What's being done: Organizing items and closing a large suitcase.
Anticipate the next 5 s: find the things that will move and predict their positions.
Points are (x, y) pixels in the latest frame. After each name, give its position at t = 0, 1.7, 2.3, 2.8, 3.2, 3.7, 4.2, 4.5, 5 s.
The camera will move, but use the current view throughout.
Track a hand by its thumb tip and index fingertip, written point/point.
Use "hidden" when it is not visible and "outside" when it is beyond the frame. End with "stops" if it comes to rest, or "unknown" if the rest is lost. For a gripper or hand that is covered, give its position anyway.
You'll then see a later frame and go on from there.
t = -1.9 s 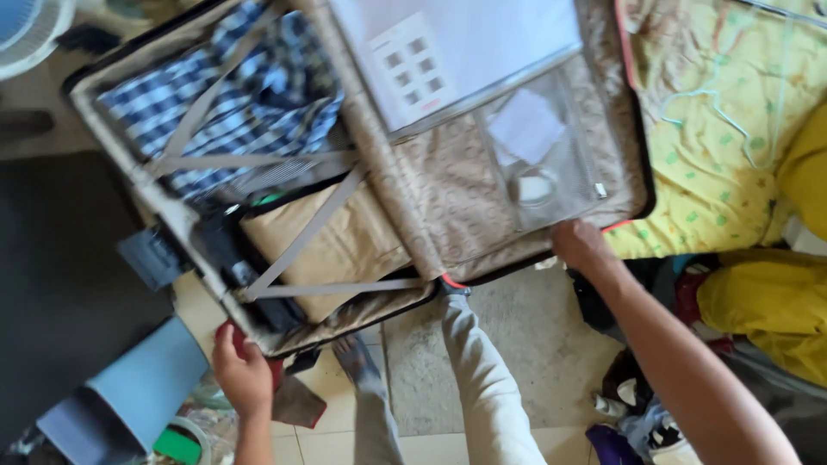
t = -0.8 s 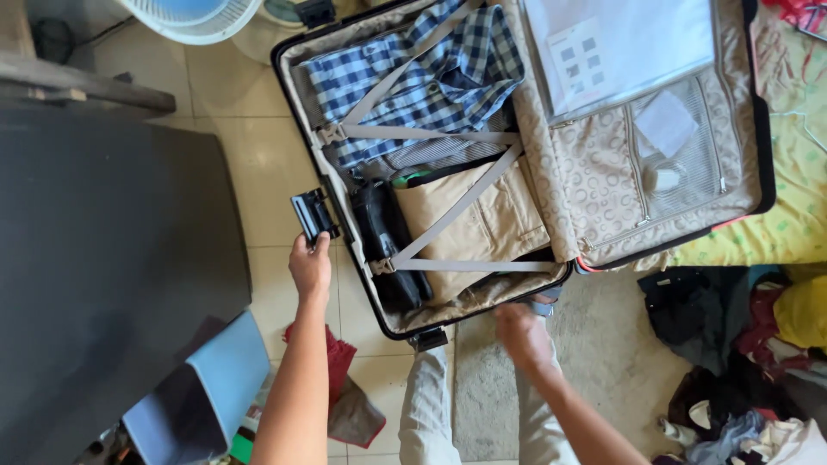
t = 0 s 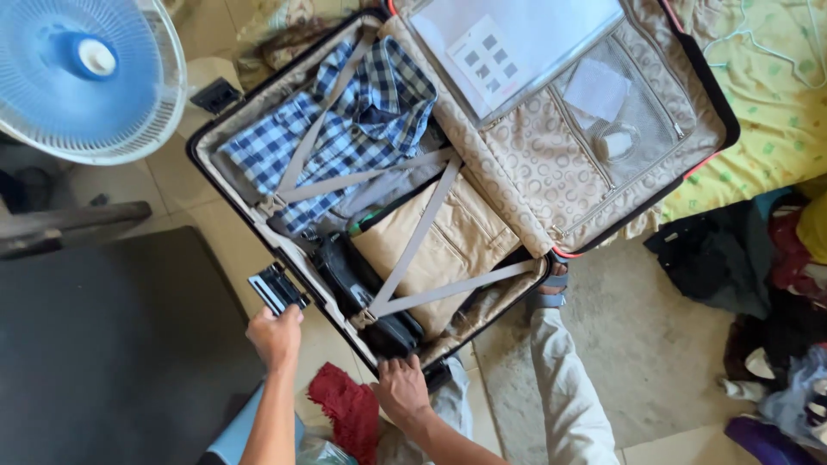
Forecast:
dark grey hard-shell suitcase with orange trim: (459, 161) (416, 153) (429, 121) (394, 116) (405, 124) (433, 152) (437, 132) (452, 147) (487, 125)
left hand: (292, 307)/(290, 317) (239, 314)/(233, 303) (303, 279)/(301, 276) (272, 284)/(269, 278) (251, 285)/(265, 286) (274, 291)/(295, 294) (324, 281)/(304, 282) (435, 161)/(432, 139) (413, 186)/(412, 184)
right hand: (371, 386)/(382, 366) (340, 396)/(345, 393) (398, 324)/(403, 323) (632, 4)/outside outside unknown

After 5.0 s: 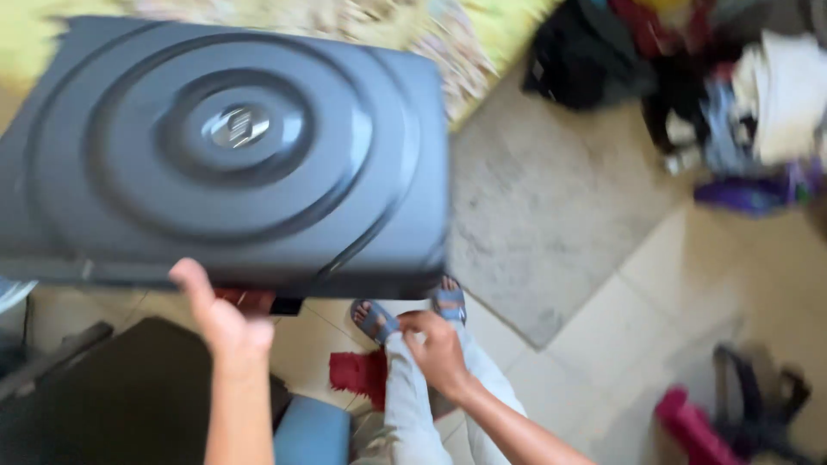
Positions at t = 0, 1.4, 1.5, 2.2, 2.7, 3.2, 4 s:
dark grey hard-shell suitcase with orange trim: (233, 155) (277, 169) (290, 176) (311, 106) (228, 143) (224, 138) (253, 117)
left hand: (177, 273)/(217, 249) (196, 281)/(212, 290) (190, 279)/(214, 281) (308, 233)/(335, 234) (192, 258)/(202, 248) (194, 244)/(180, 236) (177, 246)/(167, 239)
right hand: (406, 327)/(402, 319) (458, 258)/(430, 261) (448, 254)/(424, 250) (462, 127)/(441, 129) (293, 163)/(302, 129) (282, 167)/(289, 133) (276, 178)/(277, 143)

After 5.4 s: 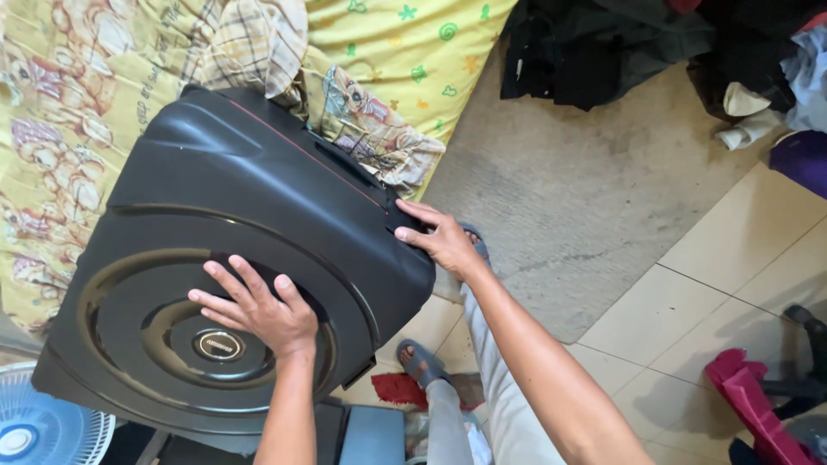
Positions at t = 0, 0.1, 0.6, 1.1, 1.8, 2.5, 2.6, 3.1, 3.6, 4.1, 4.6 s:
dark grey hard-shell suitcase with orange trim: (239, 271) (233, 274) (216, 288) (272, 264) (112, 369) outside outside outside outside outside outside
left hand: (279, 277)/(233, 255) (276, 278)/(231, 256) (257, 291)/(211, 268) (206, 450)/(222, 444) outside outside outside outside outside outside outside
right hand: (398, 235)/(398, 202) (395, 234)/(394, 202) (409, 215)/(396, 201) (451, 200)/(440, 206) (378, 164)/(399, 144) (168, 220)/(194, 158) (44, 362)/outside outside outside outside outside

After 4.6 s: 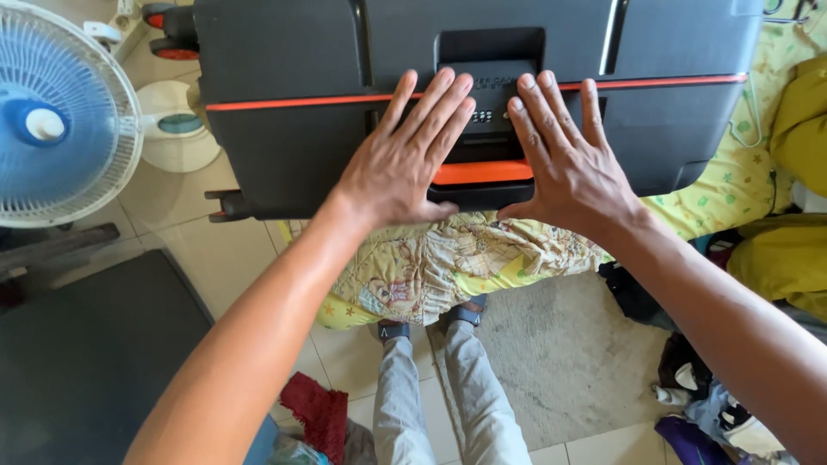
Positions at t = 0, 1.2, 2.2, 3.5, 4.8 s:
dark grey hard-shell suitcase with orange trim: (476, 106) (469, 102) (478, 96) (528, 128) (505, 152)
right hand: (502, 223)/(518, 100) (506, 225)/(518, 95) (513, 216)/(520, 92) (490, 228)/(486, 183) (614, 160)/(595, 161)

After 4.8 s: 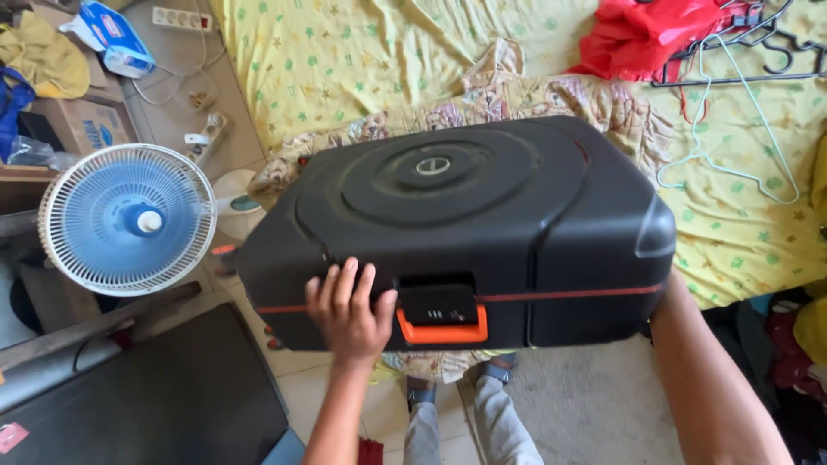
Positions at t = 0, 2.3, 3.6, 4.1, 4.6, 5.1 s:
dark grey hard-shell suitcase with orange trim: (452, 239) (520, 295) (740, 338) outside outside outside
left hand: (373, 284)/(345, 258) (421, 121)/(420, 121) (707, 251)/(716, 232) (756, 228)/(744, 175) (772, 216)/(761, 165) outside
right hand: (583, 224)/(567, 225) outside (748, 445)/(745, 444) (793, 317)/(787, 318) outside outside

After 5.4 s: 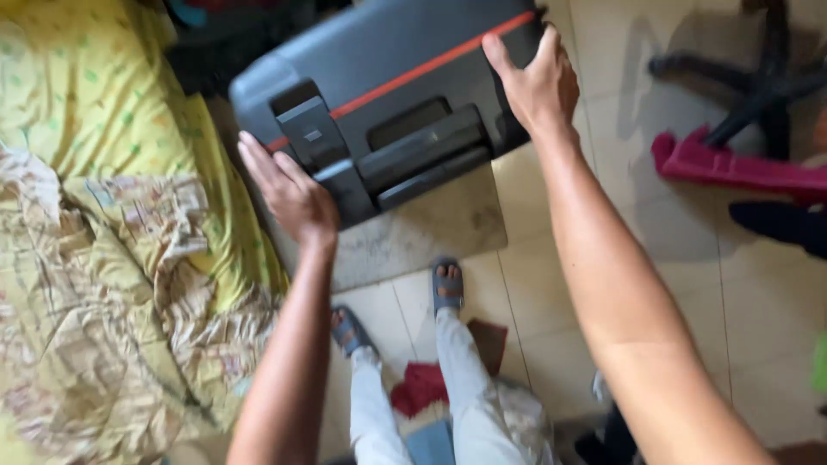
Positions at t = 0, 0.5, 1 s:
dark grey hard-shell suitcase with orange trim: (394, 101) (483, 214) (441, 264)
left hand: (278, 153)/(240, 131) (358, 187)/(339, 149) (314, 232)/(292, 214)
right hand: (486, 56)/(544, 30) (566, 276)/(599, 284) (487, 393)/(505, 403)

